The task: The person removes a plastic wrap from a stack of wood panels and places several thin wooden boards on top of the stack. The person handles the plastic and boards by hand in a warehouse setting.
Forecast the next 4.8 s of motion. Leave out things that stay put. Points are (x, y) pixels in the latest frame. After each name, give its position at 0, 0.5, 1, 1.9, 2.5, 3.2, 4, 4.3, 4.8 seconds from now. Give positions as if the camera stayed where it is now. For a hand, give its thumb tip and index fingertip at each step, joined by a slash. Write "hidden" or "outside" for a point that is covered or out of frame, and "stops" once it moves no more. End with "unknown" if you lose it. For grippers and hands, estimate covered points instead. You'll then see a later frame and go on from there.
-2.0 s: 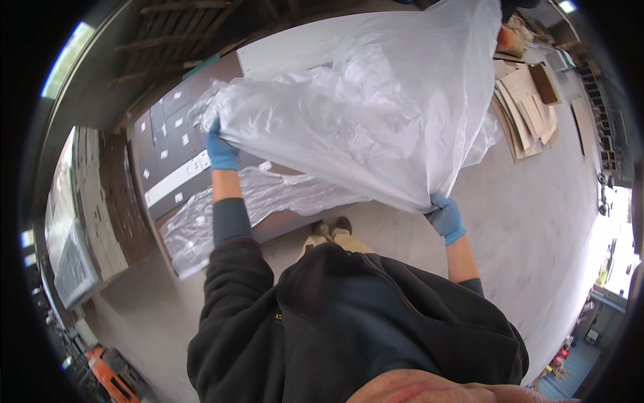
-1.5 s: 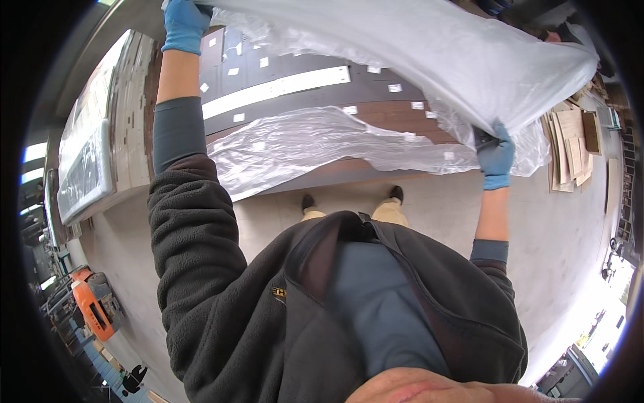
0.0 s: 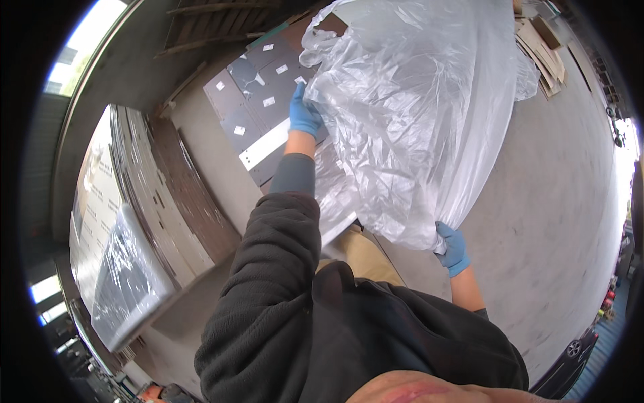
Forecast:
large clear plastic sheet: (413, 111) (345, 98) (302, 109) (292, 119) (286, 123) (295, 128) (289, 126) (282, 130) (276, 124)
left hand: (304, 82)/(318, 82) (225, 79)/(222, 77) (195, 96)/(193, 97) (206, 93)/(205, 99) (208, 98)/(207, 105) (233, 99)/(230, 89) (232, 99)/(229, 89) (231, 100)/(227, 90) (223, 106)/(216, 97)
right hand: (438, 225)/(428, 218) (392, 207)/(392, 204) (325, 191)/(328, 197) (294, 177)/(297, 183) (289, 168)/(292, 173) (283, 164)/(289, 164) (290, 178)/(294, 181) (277, 200)/(280, 206) (267, 204)/(270, 208)

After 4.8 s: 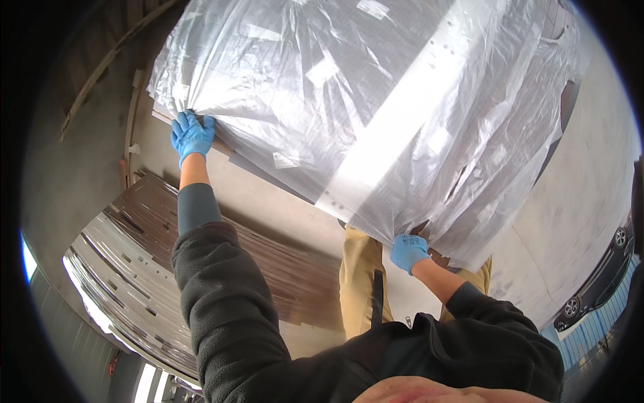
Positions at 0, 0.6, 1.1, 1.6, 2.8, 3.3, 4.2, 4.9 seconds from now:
large clear plastic sheet: (322, 96) (346, 40) (354, 20) outside stops
left hand: (209, 118)/(187, 111) (209, 132)/(188, 127) (259, 151)/(228, 137) (278, 187)/(242, 170) (499, 284)/(495, 263) (527, 235)/(521, 212) (522, 209)/(512, 190) (619, 130)/(608, 120)
right hand: (396, 247)/(399, 248) (389, 259)/(392, 259) (387, 261)/(388, 259) (401, 279)/(406, 278) (538, 274)/(534, 277) (587, 165)/(584, 161) (584, 119)/(583, 111) (622, 144)/(619, 144)

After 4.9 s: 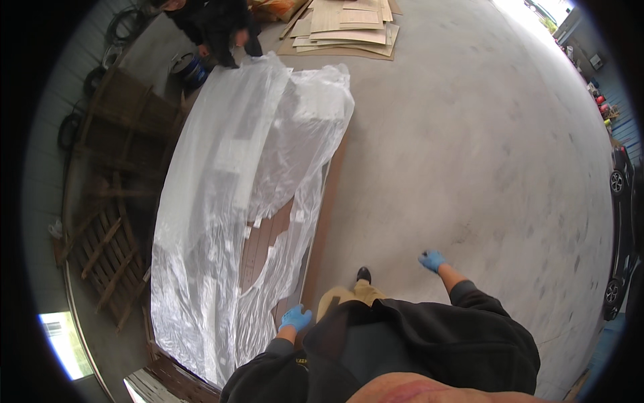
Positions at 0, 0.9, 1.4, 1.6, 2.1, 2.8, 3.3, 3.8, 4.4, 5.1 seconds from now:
large thin plywood sheet: (337, 20) (337, 20) (337, 20) (337, 20) (330, 28) (328, 32) (322, 18) (299, 1) outside (275, 4)
medium thin plywood sheet: (360, 16) (360, 16) (360, 16) (360, 16) (360, 19) (358, 23) (351, 11) outside (325, 4) (339, 12)
left hand: (309, 312)/(301, 308) (369, 71)/(365, 78) (366, 34)/(361, 40) (376, 23)/(370, 26) (390, 24)/(385, 25) (389, 23)/(385, 25) (371, 17)/(372, 22) outside outside outside
right hand: (419, 258)/(424, 255) (455, 109)/(456, 115) (408, 20)/(410, 24) (398, 21)/(400, 25) (383, 27)/(388, 29) (379, 24)/(383, 26) (373, 16)/(375, 20) outside outside outside

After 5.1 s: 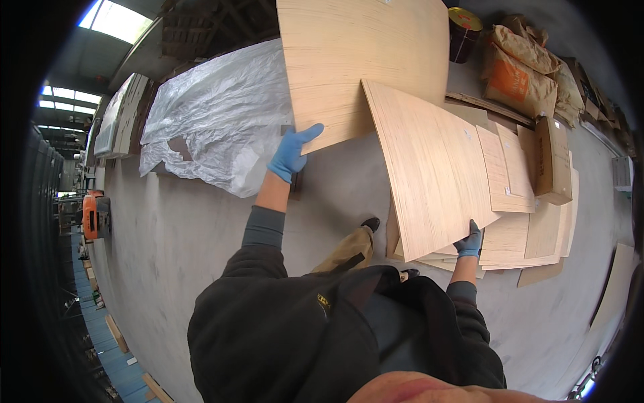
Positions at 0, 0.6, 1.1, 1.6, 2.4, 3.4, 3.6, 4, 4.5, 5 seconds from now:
large thin plywood sheet: (357, 55) (284, 59) (191, 116) stops
medium thin plywood sheet: (428, 171) (409, 188) (411, 209) (388, 264) (282, 254) (252, 133) (259, 133) (271, 135) (268, 133) (272, 111)
left hand: (317, 132)/(320, 118) (188, 106)/(196, 93) (277, 195)/(292, 197) (294, 273)/(301, 266) (212, 297)/(218, 282) (218, 179)/(221, 174) (231, 179)/(234, 175) (252, 188)/(254, 191) (246, 185)/(247, 190) (255, 191)/(249, 191)
right hand: (471, 219)/(463, 212) (458, 221)/(454, 215) (472, 236)/(467, 228) (455, 288)/(450, 278) (310, 281)/(307, 271) (260, 109)/(263, 108) (271, 116)/(274, 115) (289, 138)/(298, 142) (288, 138)/(297, 144) (328, 181)/(333, 190)

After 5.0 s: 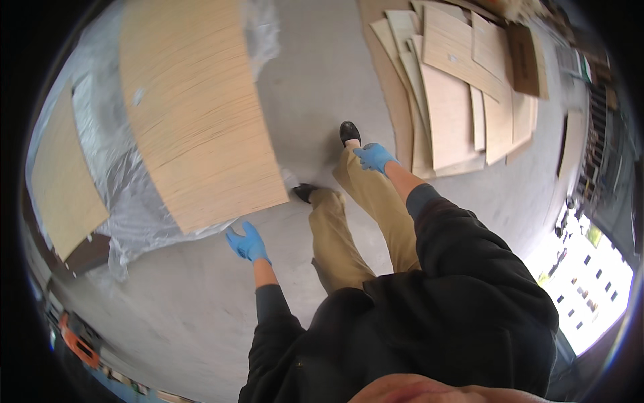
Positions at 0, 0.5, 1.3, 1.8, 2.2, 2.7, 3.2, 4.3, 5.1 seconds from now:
thin plywood sheet with dark streaks: (498, 111) (498, 111) (498, 111) (498, 111) (498, 111) (498, 111) (488, 128) (546, 199) (513, 283)
left hand: (245, 224)/(230, 228) (359, 211)/(343, 201) (364, 188)/(358, 177) (364, 201)/(356, 195) (390, 205)/(382, 200) (444, 226)/(439, 217) (459, 225)/(457, 212) (521, 189)/(515, 185) (519, 338)/(519, 324)
right hand: (354, 149)/(359, 156) (421, 149)/(428, 150) (443, 126)/(448, 124) (436, 169)/(433, 170) (443, 233)/(438, 238) (485, 178)/(479, 179) (486, 156)/(480, 157) (535, 249)/(529, 249) (532, 314)/(528, 300)

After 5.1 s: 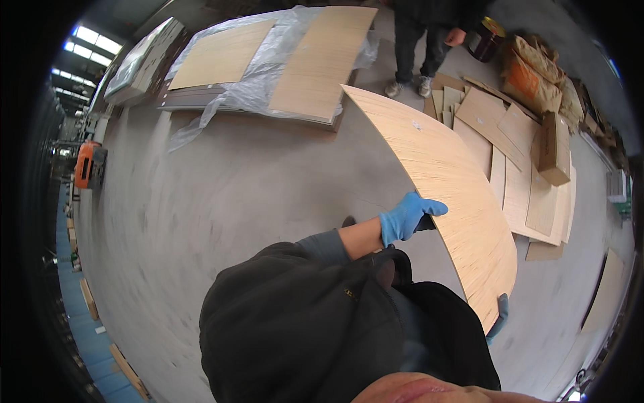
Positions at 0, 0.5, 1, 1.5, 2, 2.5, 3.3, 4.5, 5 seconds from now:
narrow torn plastic sheet: (216, 106) (216, 106) (216, 106) (216, 106) (216, 106) (216, 106) (203, 143) (167, 117) (181, 97)
thin plywood sheet with dark streaks: (453, 191) (246, 160) (171, 133) (144, 112) (142, 88) (166, 90) (171, 100) (174, 93) (178, 97)
left hand: (444, 207)/(449, 201) (186, 204)/(197, 198) (136, 161)/(141, 154) (121, 135)/(125, 131) (125, 107)/(128, 104) (150, 100)/(153, 99) (154, 108)/(157, 105) (160, 107)/(163, 106) (164, 114)/(171, 111)
right hand: (500, 301)/(495, 289) (304, 249)/(313, 226) (179, 127)/(183, 126) (147, 92)/(148, 95) (143, 78)/(143, 80) (166, 82)/(168, 82) (192, 128)/(193, 128) (177, 90)/(179, 92) (180, 87)/(181, 89)

